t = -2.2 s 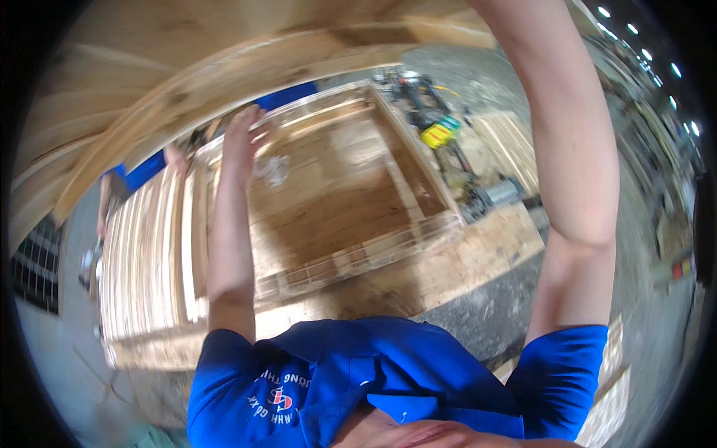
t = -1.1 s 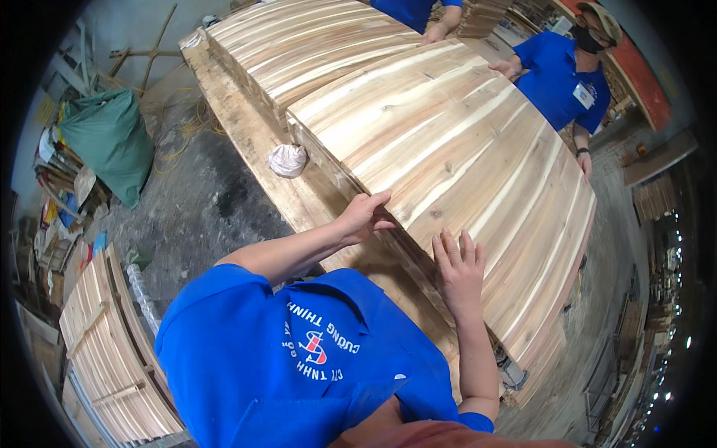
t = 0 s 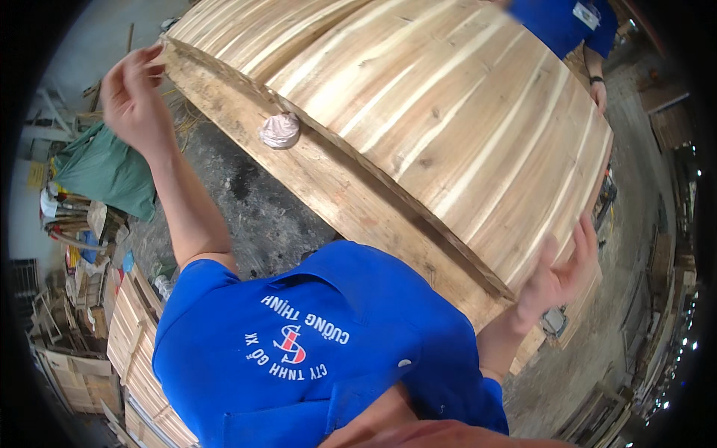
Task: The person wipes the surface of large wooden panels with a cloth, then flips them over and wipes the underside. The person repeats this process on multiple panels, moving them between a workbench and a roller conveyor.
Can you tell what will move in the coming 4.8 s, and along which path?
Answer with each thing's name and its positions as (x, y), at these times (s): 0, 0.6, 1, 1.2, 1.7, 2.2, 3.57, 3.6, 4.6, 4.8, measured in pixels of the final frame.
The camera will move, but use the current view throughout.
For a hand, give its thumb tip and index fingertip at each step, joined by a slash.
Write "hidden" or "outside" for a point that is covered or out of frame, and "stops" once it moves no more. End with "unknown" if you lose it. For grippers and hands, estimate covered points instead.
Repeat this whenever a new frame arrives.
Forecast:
large striped wooden panel: (465, 112) (471, 123) (492, 129) (495, 139) (494, 140) (483, 121) (451, 122) stops
left hand: (155, 57)/(164, 52) (301, 64)/(286, 52) (296, 67)/(287, 56) (295, 65)/(286, 56) (294, 64)/(284, 54) (295, 68)/(287, 55) (324, 83)/(315, 67) (351, 97)/(348, 81) (431, 216)/(441, 181) (430, 216)/(442, 181)
right hand: (546, 237)/(570, 221) (551, 297)/(566, 290) (548, 311)/(561, 306) (554, 316)/(565, 313) (551, 325)/(562, 320) (543, 310)/(555, 308) (573, 339)/(580, 334) (573, 338)/(579, 332) outside/(477, 447) outside/(474, 447)

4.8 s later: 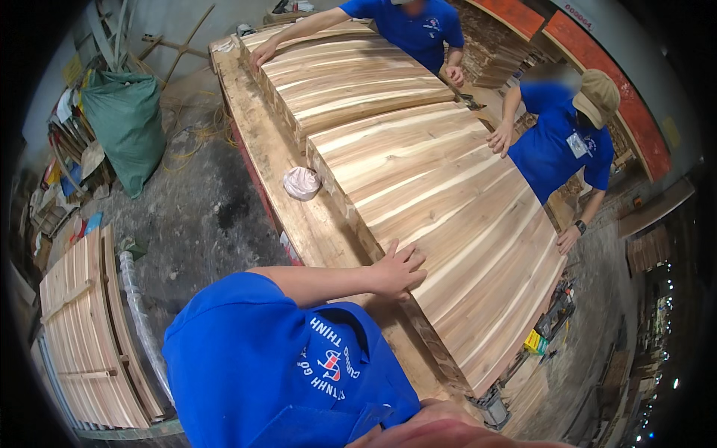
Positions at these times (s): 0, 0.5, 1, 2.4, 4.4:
right hand: outside outside outside (470, 341)/(480, 326) unknown

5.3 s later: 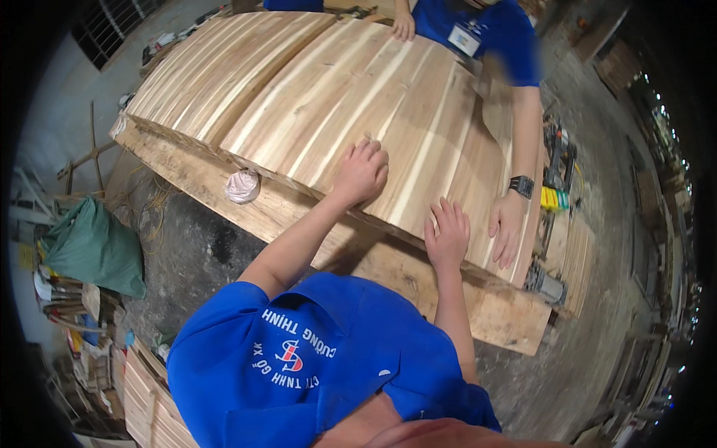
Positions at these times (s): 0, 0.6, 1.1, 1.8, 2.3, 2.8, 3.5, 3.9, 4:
left hand: (385, 167)/(384, 154) (386, 167)/(384, 151) (384, 164)/(384, 148) (385, 166)/(385, 153) (387, 176)/(387, 155) (366, 181)/(358, 143) (408, 203)/(411, 173) (415, 205)/(416, 183) (414, 206)/(416, 184)

